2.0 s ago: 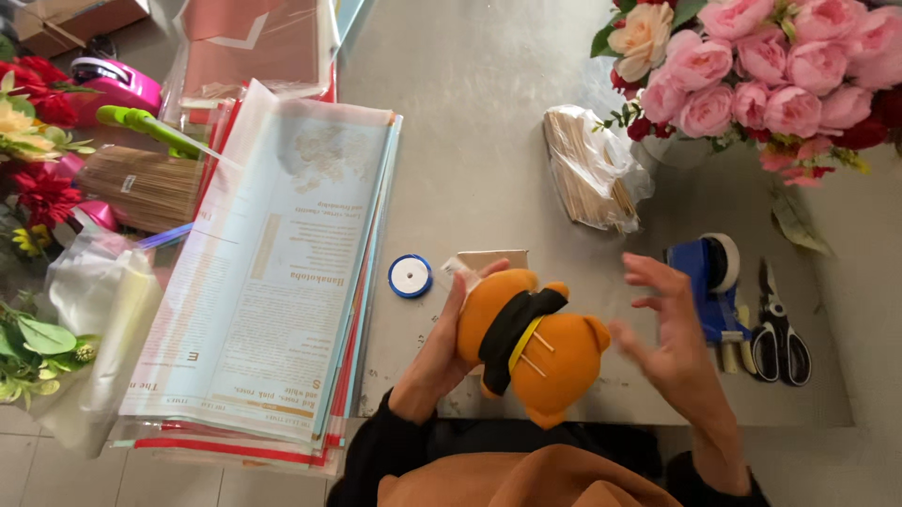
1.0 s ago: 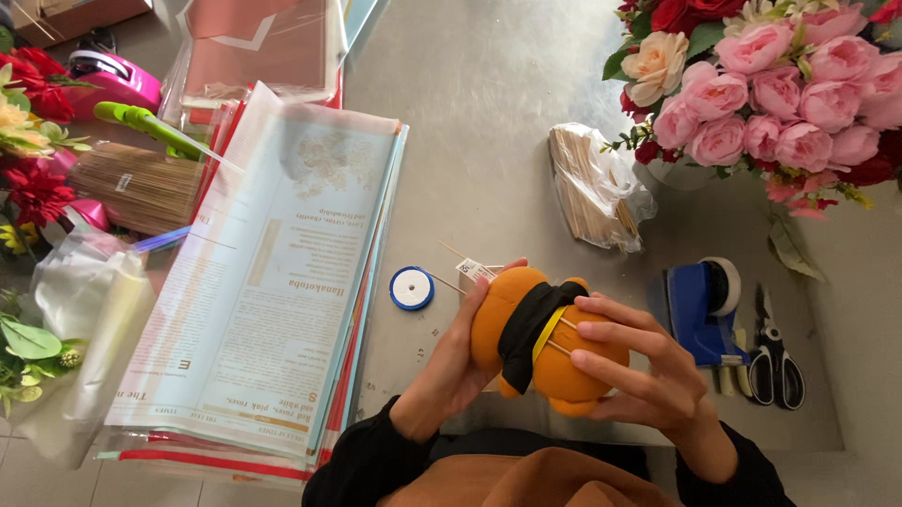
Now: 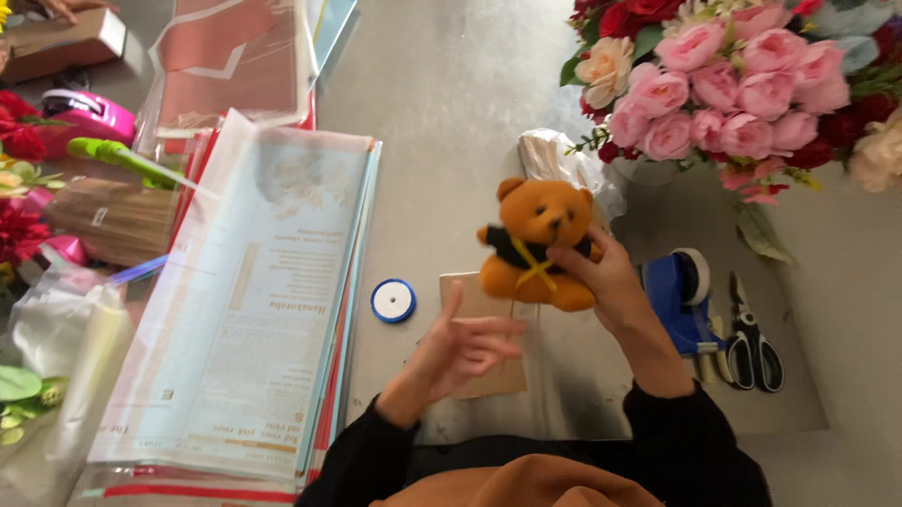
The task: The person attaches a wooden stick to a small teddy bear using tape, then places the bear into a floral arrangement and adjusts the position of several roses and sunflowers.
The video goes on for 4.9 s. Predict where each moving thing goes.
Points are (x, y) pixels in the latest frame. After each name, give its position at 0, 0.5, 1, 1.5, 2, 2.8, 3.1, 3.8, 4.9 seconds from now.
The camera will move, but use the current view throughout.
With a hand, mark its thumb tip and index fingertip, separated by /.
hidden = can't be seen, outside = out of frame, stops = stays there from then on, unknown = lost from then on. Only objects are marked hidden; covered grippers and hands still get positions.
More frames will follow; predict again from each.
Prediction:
orange teddy bear on sticks: (540, 244) (488, 257) (559, 221) (604, 233) (665, 176) (509, 158) (505, 164) (508, 198) (522, 207)
cardboard-covered foam block: (482, 335) (482, 335) (482, 335) (481, 343) (504, 311) stops
left hand: (455, 284)/(516, 322) (482, 279)/(463, 258) (447, 261)/(433, 243) (491, 318)/(444, 282) (504, 337)/(474, 291) (481, 264)/(502, 259) (482, 266)/(501, 260) (482, 274)/(496, 268) (482, 278)/(495, 274)
right hand: (551, 254)/(556, 227) (492, 285)/(490, 241) (533, 237)/(540, 223) (587, 249)/(590, 228) (660, 229)/(651, 190) (591, 209)/(543, 183) (519, 275)/(510, 262) (523, 275)/(516, 268) (524, 279)/(523, 266)

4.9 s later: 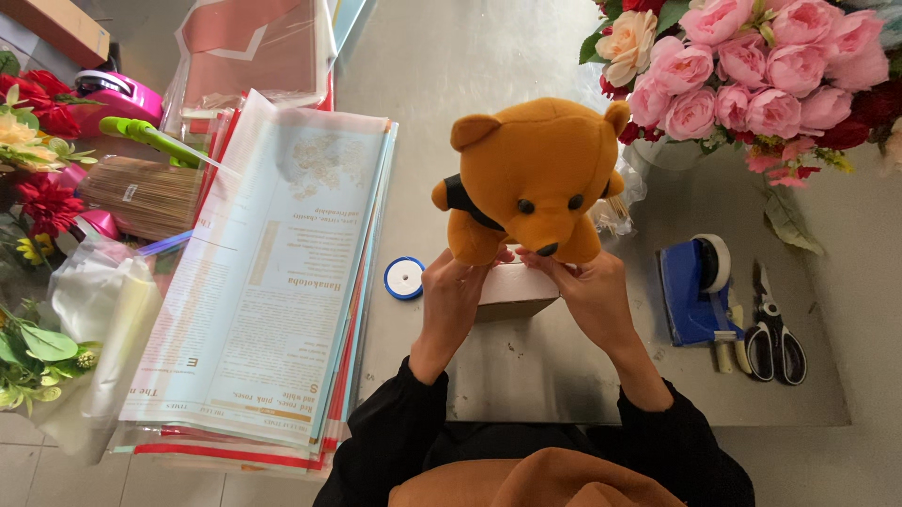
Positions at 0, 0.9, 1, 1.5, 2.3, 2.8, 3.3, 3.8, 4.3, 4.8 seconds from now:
orange teddy bear on sticks: (533, 183) (538, 192) (534, 190) (532, 193) (543, 198) (536, 201) (530, 203) (529, 210) (524, 208) (520, 211)
left hand: (490, 253)/(503, 250) (492, 261)/(505, 257) (491, 260)/(505, 255) (491, 261)/(503, 256) (489, 265)/(501, 265) (487, 271)/(495, 266) (491, 271)/(498, 264) (490, 271)/(501, 268) (480, 270)/(484, 273) (481, 270)/(483, 282)
right hand: (532, 255)/(531, 242) (537, 257)/(538, 260) (535, 259)/(539, 266) (541, 264)/(545, 249) (528, 261)/(534, 246) (528, 259)/(534, 253) stops

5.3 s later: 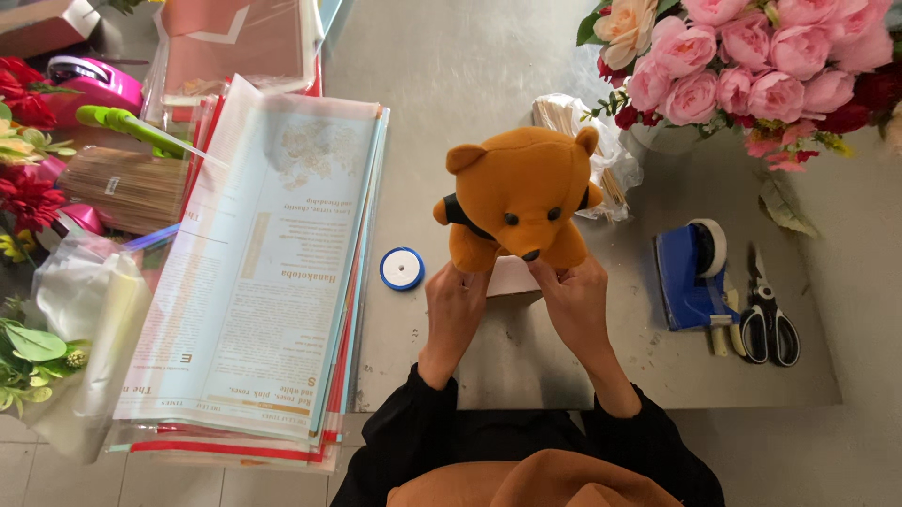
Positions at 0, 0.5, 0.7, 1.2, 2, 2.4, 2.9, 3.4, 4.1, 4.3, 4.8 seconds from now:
orange teddy bear on sticks: (517, 199) (500, 194) (488, 209) (492, 202) (506, 172) (501, 173) (502, 172) (505, 163) (537, 190) (499, 179) (466, 162)
cardboard-covered foam block: (512, 282) (512, 282) (512, 282) (506, 287) (509, 300) (503, 302) (500, 302) (502, 302) (525, 325) (509, 312) (490, 304)
left hand: (482, 260)/(483, 276) (486, 257)/(483, 274) (495, 281)/(479, 246) (500, 318)/(482, 266) (503, 326)/(479, 260) (504, 322)/(475, 260) (503, 322)/(474, 259) (504, 321)/(479, 260) (518, 350)/(500, 285) (504, 341)/(477, 276) (485, 333)/(450, 270)
right hand: (539, 257)/(542, 247) (534, 252)/(543, 236) (559, 257)/(563, 228) (516, 308)/(537, 250) (557, 295)/(560, 253) (529, 251)/(522, 249) (530, 252)/(522, 248) (532, 251)/(527, 243) (542, 247)/(537, 233) (581, 247)/(569, 243) (640, 280)/(631, 286)

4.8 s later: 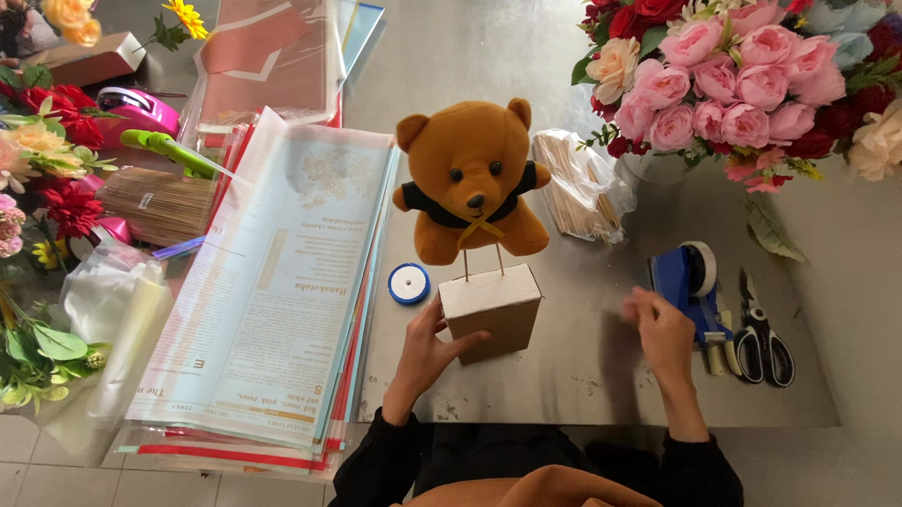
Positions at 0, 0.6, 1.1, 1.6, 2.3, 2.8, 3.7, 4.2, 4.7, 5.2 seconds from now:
cardboard-covered foam block: (490, 311) (492, 345) (489, 335) (487, 315) stops
left hand: (485, 337)/(454, 278) (481, 317)/(481, 318) (480, 305)/(466, 298) (453, 280)/(442, 274) (433, 291)/(430, 282) (435, 288)/(434, 280) stops
right hand: (634, 295)/(626, 301) (567, 327)/(559, 312) (521, 328)/(521, 305) (519, 310)/(520, 298) (700, 11)/outside (724, 55)/(746, 36) (741, 91)/(744, 84) (755, 90)/(759, 74) (746, 83)/(760, 63) (745, 76)/(763, 52)

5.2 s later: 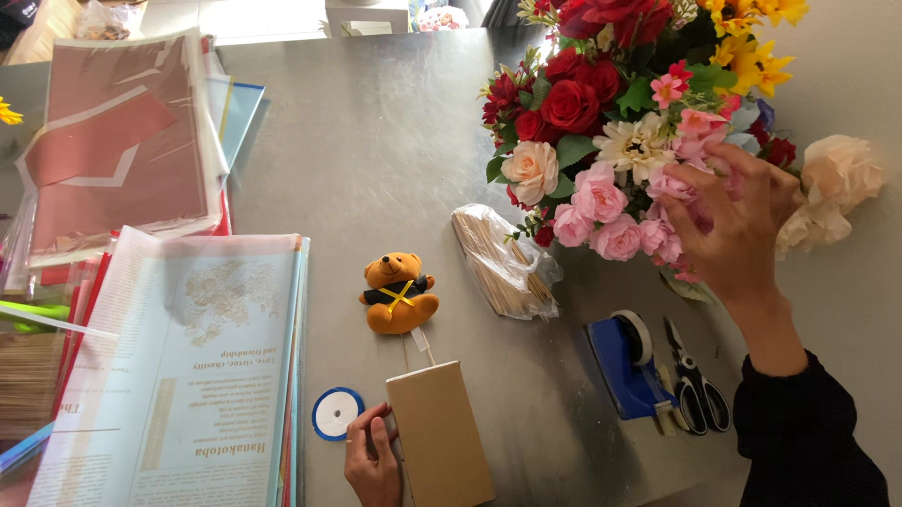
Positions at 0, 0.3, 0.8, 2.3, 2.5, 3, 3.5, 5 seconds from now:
red rose bunch with leaves: (568, 96) (568, 96) (568, 96) (568, 96) (568, 96) (568, 96) (568, 96) (539, 91)
red flower bunch with mixed greenery: (613, 17) (613, 17) (613, 17) (613, 17) (613, 17) (613, 17) (613, 17) outside
left hand: (380, 423)/(380, 408) (378, 422)/(380, 408) (377, 421)/(383, 408) (465, 297)/(452, 267) (533, 176)/(515, 135) (573, 193)/(562, 151) (649, 181)/(637, 136) (569, 168)/(565, 163)
right hand: (660, 192)/(673, 172) (676, 188)/(688, 170) (658, 201)/(677, 161) (724, 250)/(784, 213) (695, 226)/(773, 182) (711, 217)/(760, 163) (569, 27)/outside (568, 33)/outside

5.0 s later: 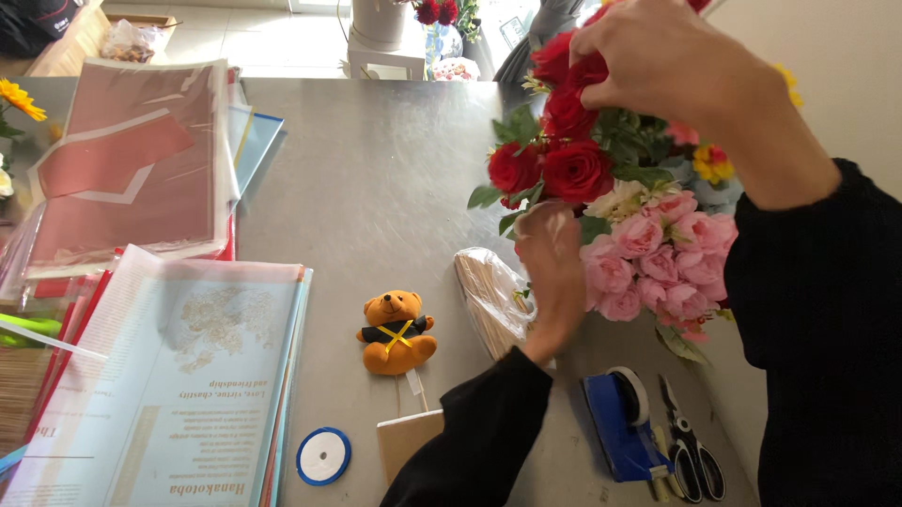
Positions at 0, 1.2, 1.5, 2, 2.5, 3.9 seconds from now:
red rose bunch with leaves: (552, 152) (513, 157) (500, 174) (443, 127) (322, 91) (302, 364)
red flower bunch with mixed greenery: (592, 54) (610, 70) (693, 20) (648, 44) (580, 136) (730, 110)
left hand: (577, 225)/(572, 219) (538, 179)/(531, 174) (527, 184)/(529, 175) (499, 140)/(500, 132) (395, 97)/(400, 80) (366, 352)/(382, 343)
right hand: (582, 103)/(583, 65) (627, 115)/(624, 121) (667, 35)/(659, 46) (617, 87)/(631, 97) (634, 170)/(636, 167) (667, 141)/(671, 150)

